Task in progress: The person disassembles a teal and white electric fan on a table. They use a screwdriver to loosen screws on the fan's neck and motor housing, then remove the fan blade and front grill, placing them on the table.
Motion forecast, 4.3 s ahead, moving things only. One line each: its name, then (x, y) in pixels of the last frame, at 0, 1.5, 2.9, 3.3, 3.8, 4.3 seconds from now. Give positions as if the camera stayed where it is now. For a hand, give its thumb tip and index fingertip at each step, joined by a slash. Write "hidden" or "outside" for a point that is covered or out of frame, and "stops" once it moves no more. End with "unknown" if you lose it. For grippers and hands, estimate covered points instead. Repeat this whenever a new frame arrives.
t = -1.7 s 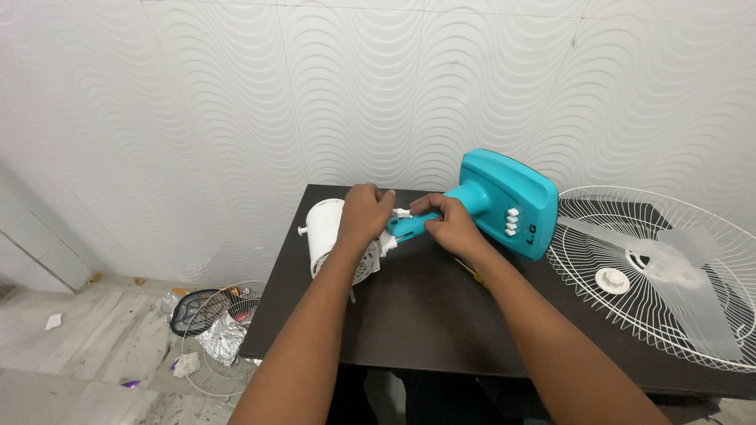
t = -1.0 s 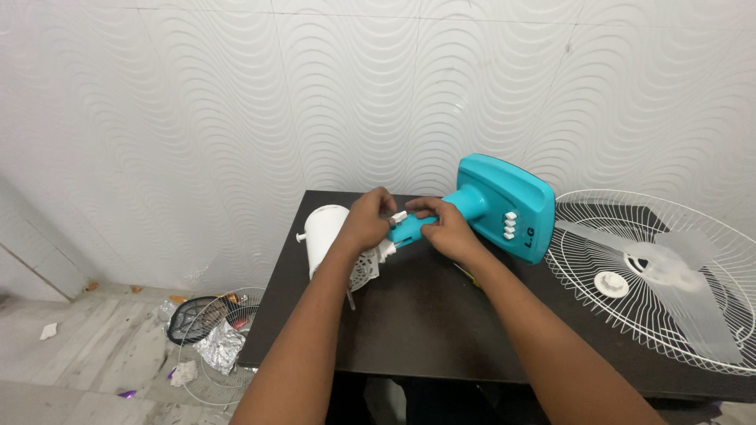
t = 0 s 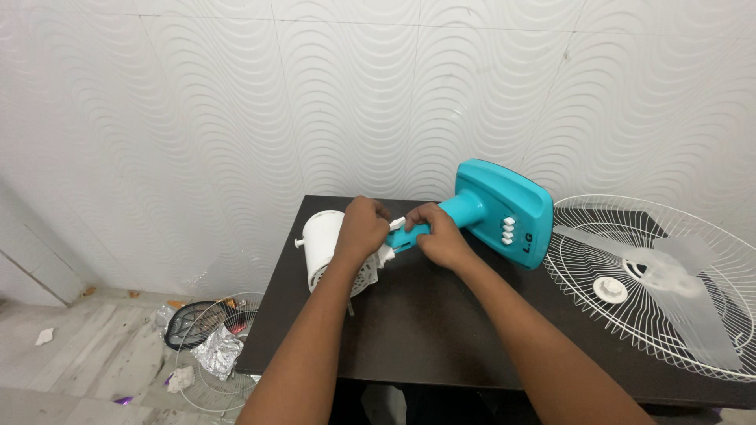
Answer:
left hand: (381, 221)/(388, 219) (391, 234)/(408, 231) (393, 234)/(403, 216) (395, 236)/(397, 238) (391, 237)/(403, 236) (390, 230)/(399, 220)
right hand: (422, 239)/(409, 225) (422, 242)/(401, 215) (424, 239)/(410, 223) (425, 238)/(410, 207) (425, 238)/(409, 209) (425, 239)/(412, 221)

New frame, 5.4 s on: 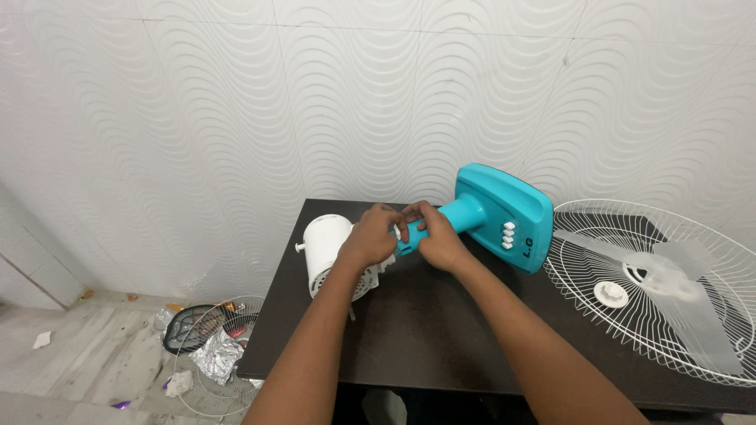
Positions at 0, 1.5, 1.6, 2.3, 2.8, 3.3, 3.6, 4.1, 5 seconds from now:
left hand: (390, 240)/(403, 239) (391, 242)/(403, 240) (392, 231)/(394, 231) (395, 239)/(397, 239) (376, 225)/(382, 201) (369, 221)/(377, 198) stops
right hand: (424, 241)/(406, 214) (426, 243)/(401, 214) (426, 243)/(403, 221) (427, 244)/(401, 216) (425, 242)/(410, 223) (430, 240)/(419, 226) stops

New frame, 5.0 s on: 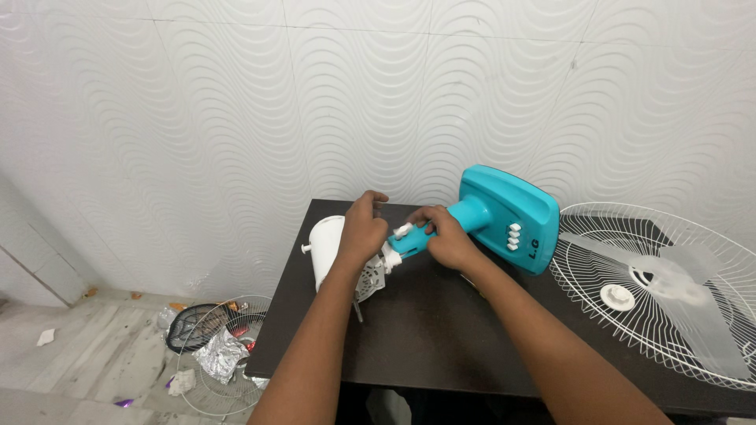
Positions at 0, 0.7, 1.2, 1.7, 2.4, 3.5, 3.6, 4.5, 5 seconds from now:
left hand: (374, 224)/(383, 200) (376, 222)/(385, 202) (405, 263)/(386, 191) (407, 266)/(391, 185) stops
right hand: (434, 242)/(419, 230) (417, 230)/(398, 225) (401, 237)/(392, 224) (399, 239)/(416, 234) (409, 244)/(399, 228) (418, 231)/(413, 228) (419, 230)/(410, 222) (404, 236)/(406, 228) (407, 239)/(404, 225)

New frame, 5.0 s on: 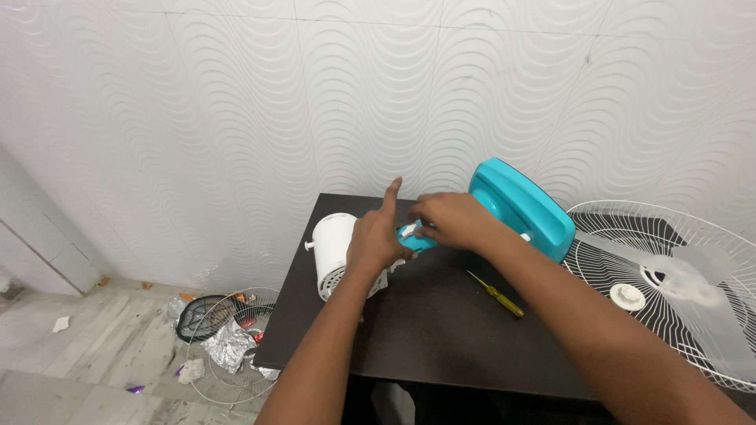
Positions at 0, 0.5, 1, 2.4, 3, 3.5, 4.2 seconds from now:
left hand: (414, 261)/(396, 178) (412, 262)/(396, 178) (413, 262)/(396, 180) (392, 220)/(394, 220) (392, 209)/(389, 179) (356, 263)/(325, 217) (363, 252)/(321, 219)
right hand: (414, 235)/(412, 221) (433, 232)/(426, 224) (431, 244)/(422, 244) (438, 240)/(433, 240) (434, 242)/(424, 229) (430, 250)/(420, 217) (485, 301)/(499, 276)

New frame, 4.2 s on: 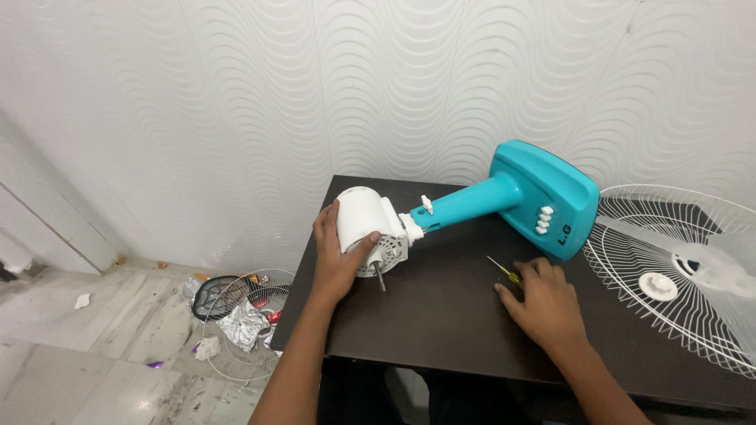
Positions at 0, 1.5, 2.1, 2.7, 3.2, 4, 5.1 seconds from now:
teal fan body with white motor: (477, 201) (470, 187) stops
yellow-handled screwdriver: (514, 277) (424, 269) (417, 270) (421, 267) (422, 275) (403, 266) (407, 268)
left hand: (376, 235)/(333, 201) (340, 194)/(331, 183) (359, 206)/(346, 192) stops
right hand: (501, 288)/(517, 264) (419, 278)/(428, 265) (413, 270)/(419, 264) (421, 263)/(413, 272) (409, 265)/(409, 262) (399, 268)/(407, 277) (405, 275)/(413, 269)

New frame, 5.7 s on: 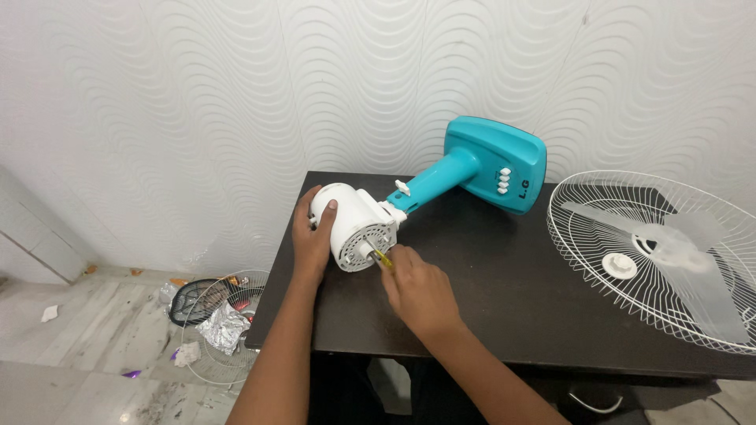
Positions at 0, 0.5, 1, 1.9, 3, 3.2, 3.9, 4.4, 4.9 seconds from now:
yellow-handled screwdriver: (383, 260) (389, 262) (377, 277) (375, 278) (399, 293) (400, 285) (411, 273) (414, 288) (411, 287)
left hand: (333, 202)/(321, 190) (334, 203)/(323, 190) (334, 203)/(324, 189) (336, 203)/(325, 189) (334, 203)/(323, 191) (333, 203)/(323, 190) (317, 195)/(328, 218) (315, 194)/(325, 226) (315, 196)/(326, 228)
right hand: (381, 265)/(395, 265) (388, 267)/(400, 256) (378, 289)/(383, 275) (377, 291)/(378, 275) (392, 297)/(396, 284) (396, 291)/(398, 281) (404, 273)/(400, 261) (407, 293)/(407, 280) (404, 289)/(404, 282)

